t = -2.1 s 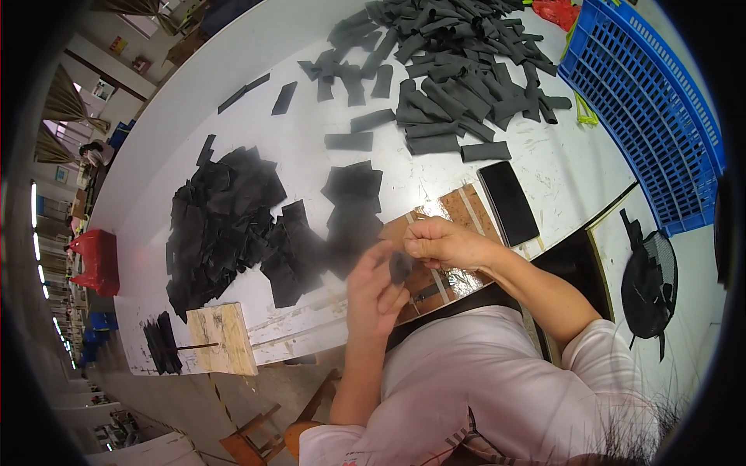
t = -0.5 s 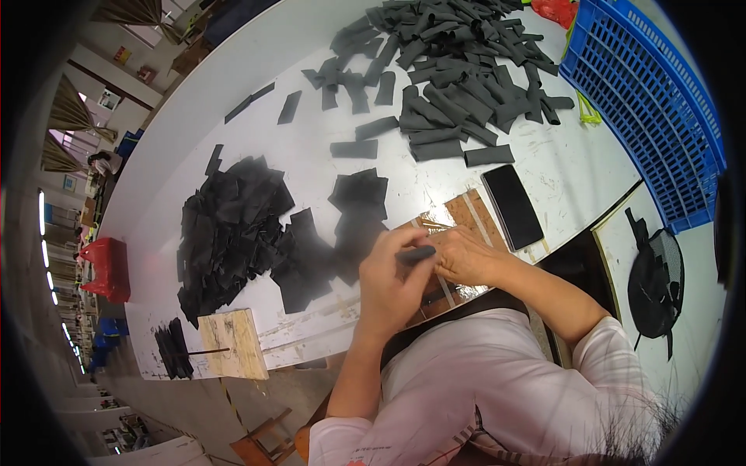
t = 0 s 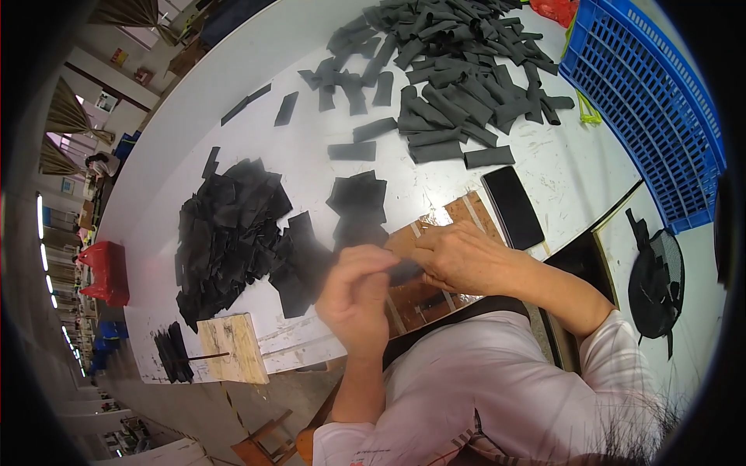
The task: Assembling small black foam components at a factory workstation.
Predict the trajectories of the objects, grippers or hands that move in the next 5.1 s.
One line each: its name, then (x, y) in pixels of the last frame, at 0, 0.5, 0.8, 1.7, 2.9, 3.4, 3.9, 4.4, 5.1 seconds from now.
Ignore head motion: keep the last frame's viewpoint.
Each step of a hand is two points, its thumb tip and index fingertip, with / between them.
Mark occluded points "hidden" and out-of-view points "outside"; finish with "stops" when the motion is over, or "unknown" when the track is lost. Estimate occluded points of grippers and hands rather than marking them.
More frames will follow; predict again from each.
black foam sleeve: (404, 271) (402, 276) (428, 127) hidden hidden hidden hidden hidden hidden
black foam sleeve: (358, 192) (358, 192) (358, 192) (390, 286) (381, 293) (383, 292) (382, 291) (375, 296) (382, 309)
left hand: (374, 273)/(373, 266) (380, 283)/(377, 274) (354, 204)/(343, 203) (371, 303)/(353, 254) (367, 331)/(366, 318) (365, 329)/(366, 319) (370, 317)/(370, 313) (374, 311)/(371, 309) (380, 319)/(370, 296)
right hand: (423, 275)/(427, 262) (428, 273)/(430, 272) (421, 179)/(425, 199) (374, 298)/(371, 281) (373, 288)/(370, 288) (373, 288)/(370, 287) (374, 296)/(374, 300) (391, 316)/(387, 309) (388, 305)/(386, 306)

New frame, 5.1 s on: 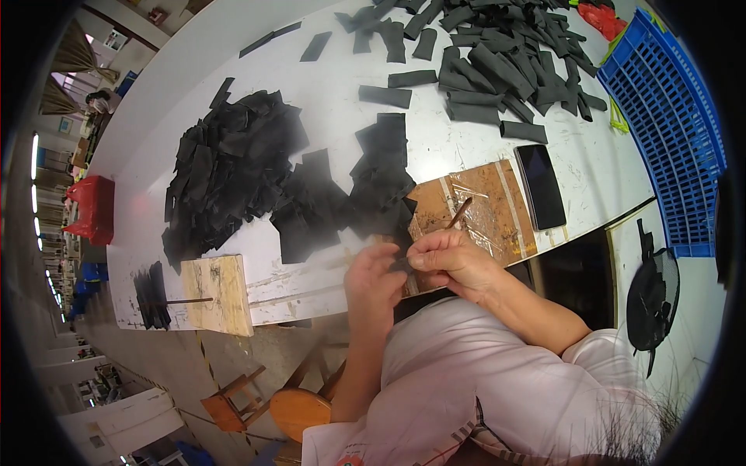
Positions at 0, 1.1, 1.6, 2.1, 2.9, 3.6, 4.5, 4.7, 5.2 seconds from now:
black foam sleeve: (402, 263) (430, 332) (441, 263) (446, 285) (443, 224) (441, 219) (450, 211) (453, 217) (444, 218)
left hand: (400, 274)/(391, 246) (417, 333)/(448, 281) (428, 278)/(427, 254) (422, 256)/(439, 214) (426, 221)/(424, 200) (439, 222)/(434, 214) (465, 222)/(471, 211) (469, 223)/(477, 210) (422, 208)/(428, 199)
right hand: (412, 258)/(410, 260) (442, 312)/(446, 315) (456, 272)/(460, 266) (475, 247)/(473, 249) (449, 205)/(451, 220) (459, 221)/(464, 208) (462, 224)/(455, 220) (464, 223)/(458, 216) (466, 226)/(465, 218)

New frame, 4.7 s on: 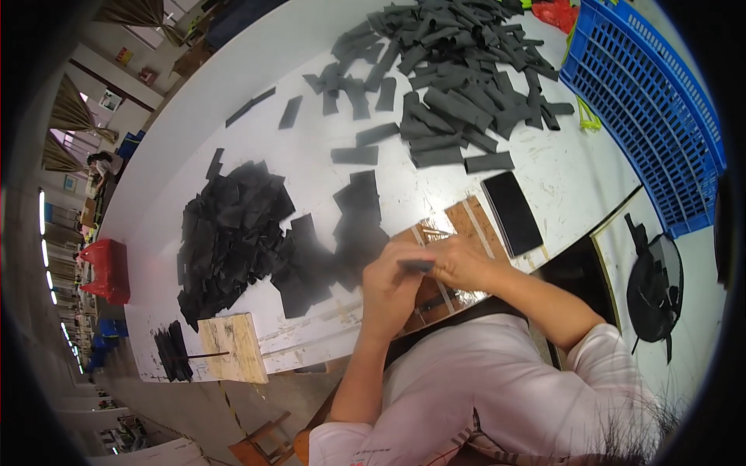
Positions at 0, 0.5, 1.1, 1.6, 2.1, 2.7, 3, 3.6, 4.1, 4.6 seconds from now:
black foam sleeve: (416, 264) (397, 271) (402, 270) (381, 261) hidden hidden hidden hidden hidden hidden
black foam sleeve: (364, 191) (364, 191) (364, 191) (364, 191) (336, 188) (372, 293) (378, 295) (369, 309) (378, 311) (364, 305)
left hand: (427, 269)/(431, 257) (363, 272)/(372, 263) (364, 264)/(366, 250) (349, 211)/(346, 205) (332, 205)/(325, 205) (345, 338)/(353, 317) (364, 333)/(361, 322) (369, 324)/(368, 323) (374, 313)/(373, 309) (376, 316)/(373, 312)
right hand: (431, 266)/(425, 261) (427, 271)/(426, 264) (418, 281)/(428, 268) (411, 260)/(421, 261) (414, 310)/(413, 296) (375, 285)/(363, 284) (378, 288)/(370, 286) (393, 317)/(405, 304) (382, 314)/(383, 305) (382, 313)/(378, 306)

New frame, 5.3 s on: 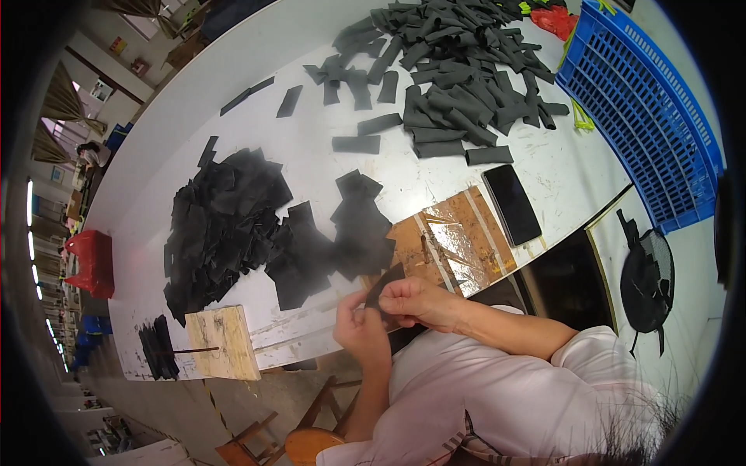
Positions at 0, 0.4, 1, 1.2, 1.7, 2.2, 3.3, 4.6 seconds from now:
black foam sleeve: (384, 289) (401, 331) (396, 333) (400, 285) (393, 290) (396, 291) (400, 254) (426, 245)
left hand: (368, 307)/(360, 293) (396, 343)/(387, 313) (392, 337)/(386, 295) (389, 321)/(373, 294) (378, 309)/(366, 293) (394, 304)/(384, 288) (378, 253)/(389, 230) (443, 244)/(439, 238)
right hand: (382, 303)/(389, 311) (403, 331)/(406, 333) (403, 329)/(410, 327) (402, 317)/(411, 311) (403, 295)/(407, 298) (408, 293)/(412, 290) (413, 236)/(423, 251) (439, 253)/(433, 248)

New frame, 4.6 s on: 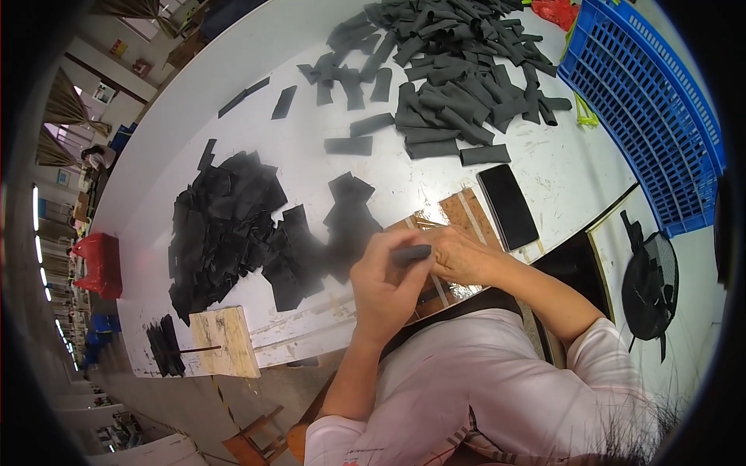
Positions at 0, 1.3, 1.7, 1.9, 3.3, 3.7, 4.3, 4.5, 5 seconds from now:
black foam sleeve: (345, 192) (336, 185) (369, 270) (364, 275) (363, 285) (371, 286) (401, 299) (394, 278) (373, 259)
left hand: (425, 255)/(419, 249) (325, 190)/(319, 195) (335, 277)/(333, 265) (329, 316)/(335, 298) (358, 308)/(351, 289) (361, 296)/(350, 281) (386, 299)/(381, 288) (371, 278)/(371, 247) (358, 253)/(369, 229)
right hand: (426, 260)/(421, 255) (424, 274)/(428, 275) (356, 279)/(349, 260) (358, 272)/(351, 274) (373, 294)/(377, 293) (373, 294)/(382, 299) (404, 290)/(410, 287) (401, 251)/(409, 254) (386, 236)/(400, 253)

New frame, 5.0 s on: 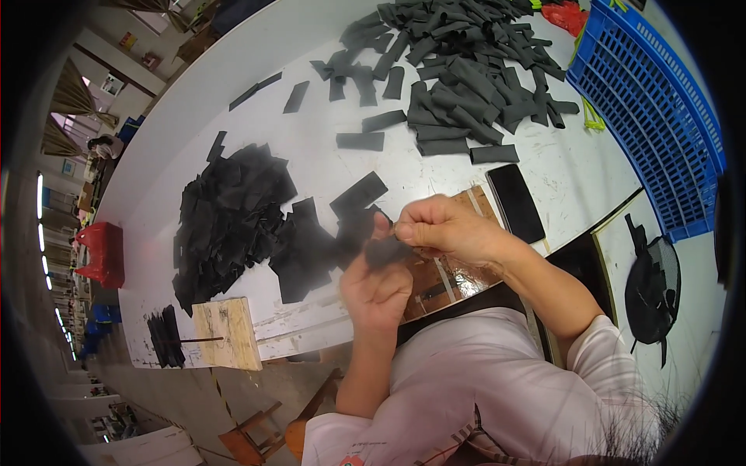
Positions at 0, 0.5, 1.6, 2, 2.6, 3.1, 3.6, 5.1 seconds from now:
black foam sleeve: (387, 250) (414, 248) (427, 254) (404, 255) (413, 252) (404, 197) hidden hidden
black foam sleeve: (359, 195) (359, 195) (359, 195) (359, 195) (359, 195) (357, 194) (354, 193) (377, 289)
left hand: (373, 244)/(386, 220) (404, 255)/(399, 245) (413, 250)/(415, 240) (369, 257)/(378, 246) (399, 245)/(400, 239) (362, 196)/(352, 183) (354, 193)/(348, 193) (364, 292)/(353, 283)
right hand: (403, 227)/(416, 245) (421, 238)/(429, 233) (438, 259)/(424, 246) (416, 268)/(432, 260) (423, 267)/(433, 258) (407, 223)/(430, 238) (409, 299)/(409, 280) (388, 286)/(388, 277)

